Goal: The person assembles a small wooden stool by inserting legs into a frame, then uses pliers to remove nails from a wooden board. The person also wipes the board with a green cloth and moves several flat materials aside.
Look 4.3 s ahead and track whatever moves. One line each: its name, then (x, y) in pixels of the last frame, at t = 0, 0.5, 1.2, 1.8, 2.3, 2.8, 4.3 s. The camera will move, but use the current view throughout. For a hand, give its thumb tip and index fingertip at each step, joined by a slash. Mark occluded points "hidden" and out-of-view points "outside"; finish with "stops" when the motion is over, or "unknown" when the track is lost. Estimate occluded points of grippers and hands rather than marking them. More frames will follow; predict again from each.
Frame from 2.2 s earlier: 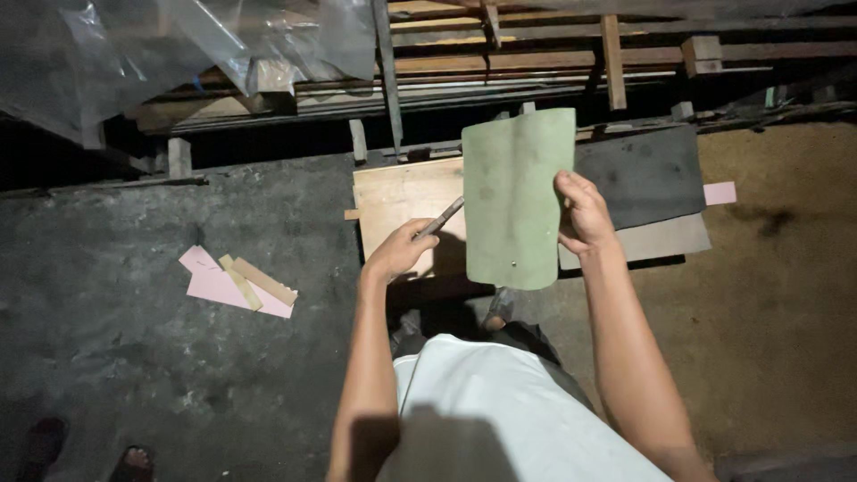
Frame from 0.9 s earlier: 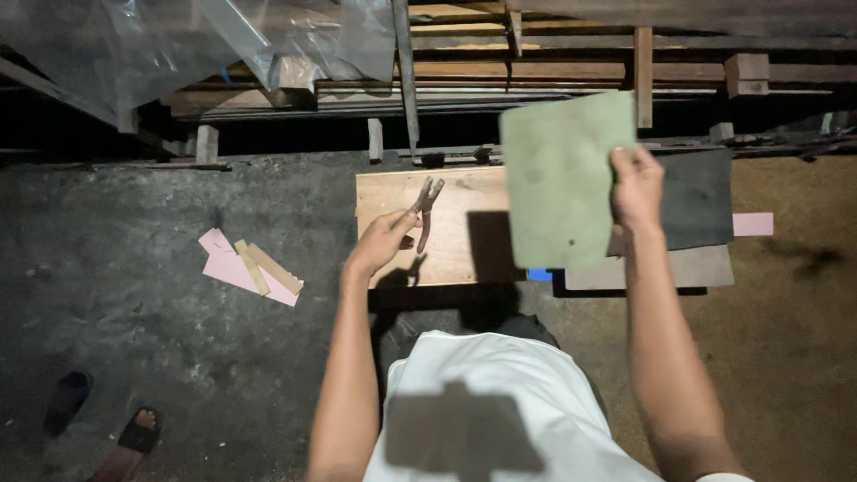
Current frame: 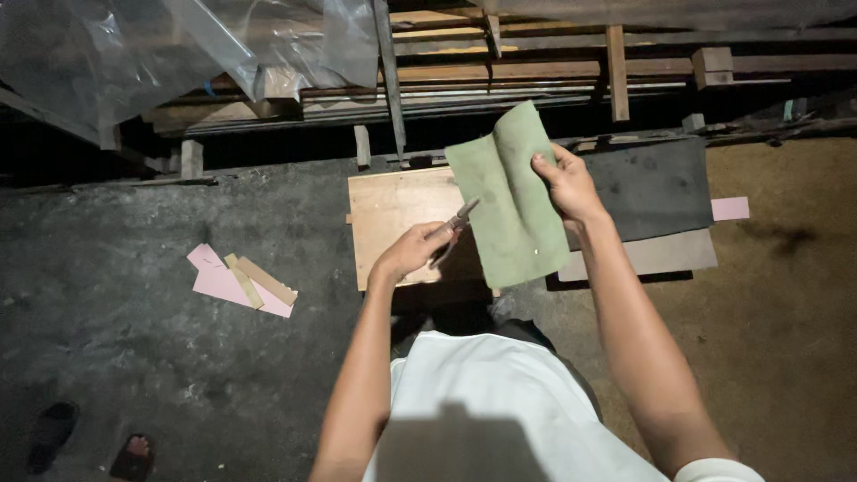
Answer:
green cloth sheet: (509, 195) (571, 184) (436, 203) (477, 224) (551, 194) (555, 212) (544, 243)
metal pliers: (455, 225) (478, 217) hidden hidden (387, 198) (309, 244) (367, 226)
left hand: (449, 232)/(451, 245) (471, 230)/(464, 224) (434, 211)/(442, 201) (448, 227)/(452, 216) (404, 214)/(402, 211) (319, 253)/(327, 258) (368, 236)/(369, 253)
right hand: (535, 157)/(527, 148) (622, 165)/(630, 159) (476, 225)/(465, 210) (506, 232)/(500, 216) (590, 217)/(585, 184) (534, 218)/(539, 222) (555, 269)/(566, 250)

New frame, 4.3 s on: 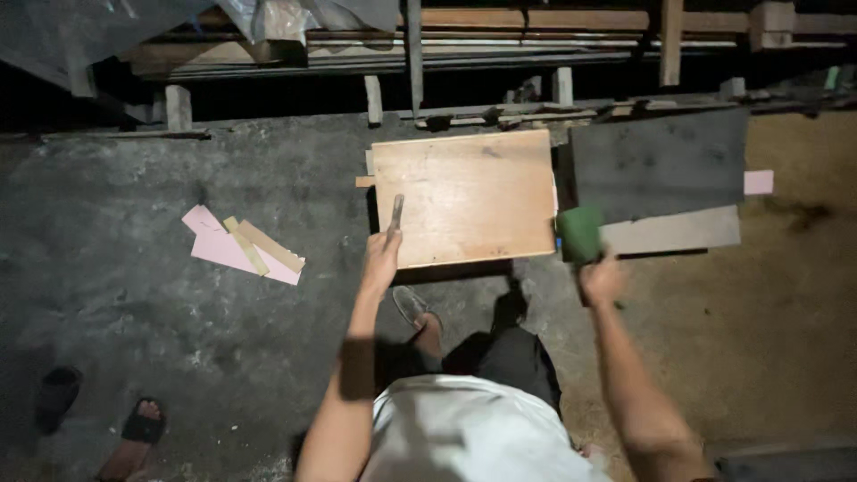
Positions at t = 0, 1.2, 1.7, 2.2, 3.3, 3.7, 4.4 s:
green cloth sheet: (581, 236) (638, 251) (652, 232) (660, 230) (746, 275) (678, 238) (648, 251)
metal pliers: (395, 220) (611, 262) (651, 254) (660, 249) (672, 227) (704, 238) (682, 249)
left hand: (397, 232)/(397, 249) (613, 270)/(603, 280) (653, 269)/(643, 264) (660, 267)/(651, 259) (682, 239)/(657, 250) (712, 241)/(694, 260) (684, 253)/(670, 255)
right hand: (593, 266)/(606, 245) (690, 256)/(693, 244) (713, 229)/(701, 217) (719, 220)/(712, 209) (802, 258)/(779, 254) (746, 206)/(732, 197) (718, 254)/(714, 245)

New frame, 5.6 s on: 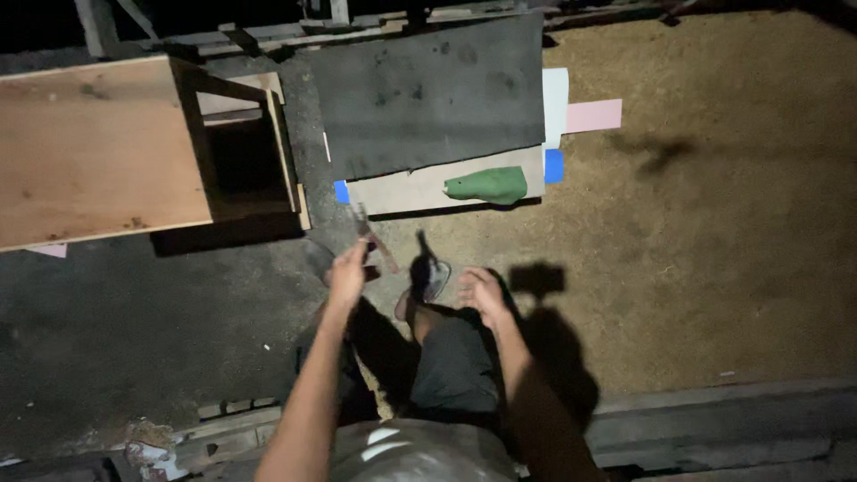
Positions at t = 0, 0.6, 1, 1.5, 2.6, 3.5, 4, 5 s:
metal pliers: (370, 238) (429, 229) (445, 213) (437, 194) (444, 189) (476, 176) (366, 228) (231, 255)
dark grey stained mat: (431, 96) (431, 96) (439, 109) (437, 117) (400, 80) (379, 97) (248, 100) (132, 154)
left hand: (361, 241)/(371, 245) (418, 232)/(411, 234) (368, 177)/(339, 179) (369, 184)/(354, 182) (346, 142)/(344, 147) (339, 155)/(333, 160) (152, 237)/(150, 217) (42, 234)/(15, 223)
right hand: (469, 269)/(465, 266) (437, 240)/(429, 243) (453, 217)/(451, 221) (440, 198)/(437, 192) (447, 188)/(440, 182) (473, 189)/(471, 176) (368, 264)/(365, 231) (244, 263)/(243, 251)

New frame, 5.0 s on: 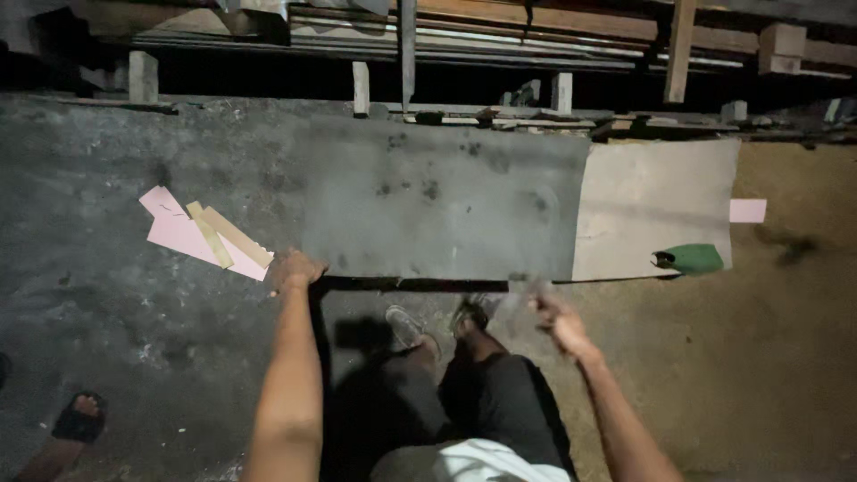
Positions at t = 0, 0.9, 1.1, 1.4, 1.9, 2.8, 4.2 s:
metal pliers: (525, 300) (505, 237) (436, 239) (529, 238) (621, 249) (740, 300) (735, 287)
left hand: (323, 266)/(290, 253) (407, 258)/(390, 209) (412, 263)/(396, 211) (409, 264)/(393, 213) (429, 242)/(406, 213) (732, 338)/(716, 336) (653, 276)/(629, 270)
right hand: (550, 308)/(536, 298) (518, 245)/(521, 230) (452, 247)/(446, 239) (536, 230)/(527, 232) (637, 261)/(626, 268) (732, 316)/(716, 317) (735, 299)/(730, 299)

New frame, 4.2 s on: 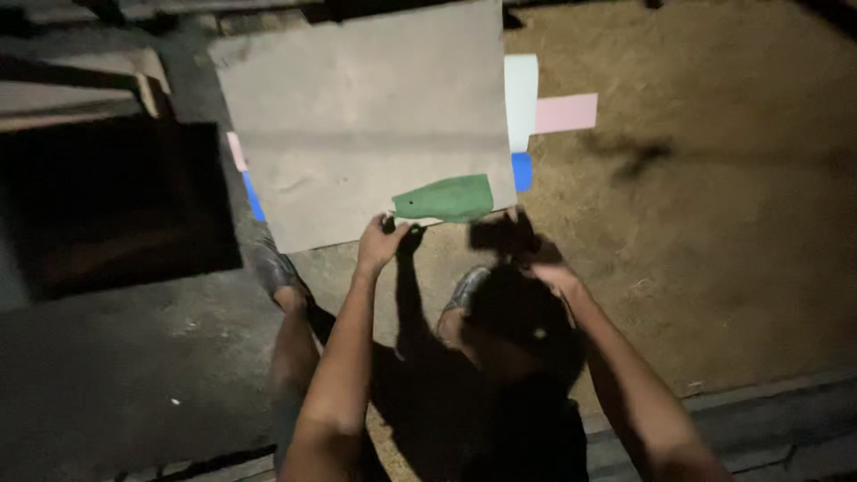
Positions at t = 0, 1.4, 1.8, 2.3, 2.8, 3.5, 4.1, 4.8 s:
green cloth sheet: (445, 199) (281, 98) outside outside stops
metal pliers: (524, 236) (375, 53) outside (417, 88) (446, 179) (485, 382) (444, 425) (225, 399)
large beige sheet with a tear: (372, 123) (372, 123) (372, 123) (368, 160) (358, 144) (349, 212) outside outside
left hand: (406, 225)/(384, 215) (268, 130)/(292, 125) outside (245, 153)/(217, 157) (230, 161)/(223, 156) (116, 230)/(143, 240) outside outside
right hand: (519, 254)/(517, 253) (347, 90)/(356, 85) outside (398, 107)/(407, 103) (426, 191)/(426, 186) (467, 357)/(476, 335) (444, 476)/(432, 423) (202, 430)/(235, 417)

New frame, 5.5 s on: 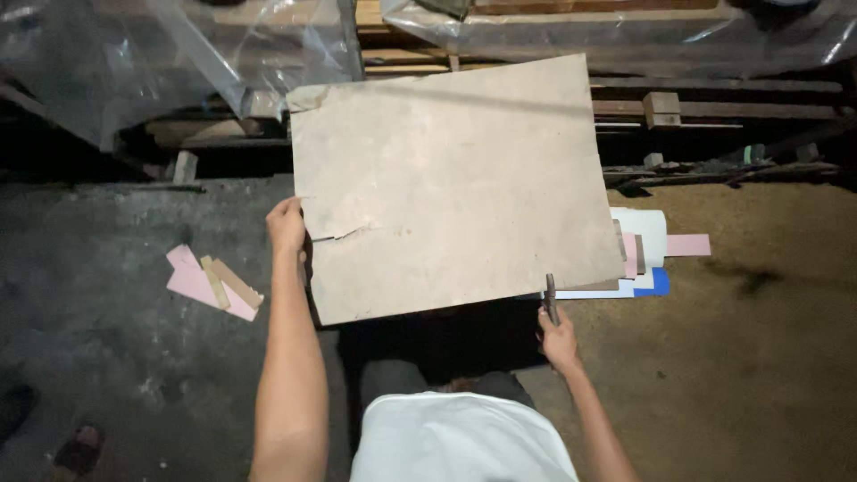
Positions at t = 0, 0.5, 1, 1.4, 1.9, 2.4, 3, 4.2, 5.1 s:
metal pliers: (550, 300) (525, 313) (458, 291) (439, 281) (441, 286) (435, 285) (458, 306) (447, 258) (555, 274)
large beige sheet with a tear: (453, 191) (437, 219) (383, 193) (367, 194) (375, 202) (368, 201) (361, 207) (369, 208) (369, 208)
left hand: (297, 200)/(303, 199) (298, 240)/(298, 228) (265, 220)/(262, 210) (268, 219)/(258, 211) (276, 221)/(268, 216) (274, 223)/(263, 218) (286, 252)/(259, 234) (356, 251)/(356, 242) (537, 318)/(529, 314)
right hand: (542, 311)/(539, 315) (516, 318)/(517, 322) (448, 299)/(453, 299) (429, 288)/(441, 289) (431, 290)/(448, 292) (426, 290)/(434, 293) (451, 311)/(460, 310) (444, 259)/(453, 269) (557, 283)/(545, 287)

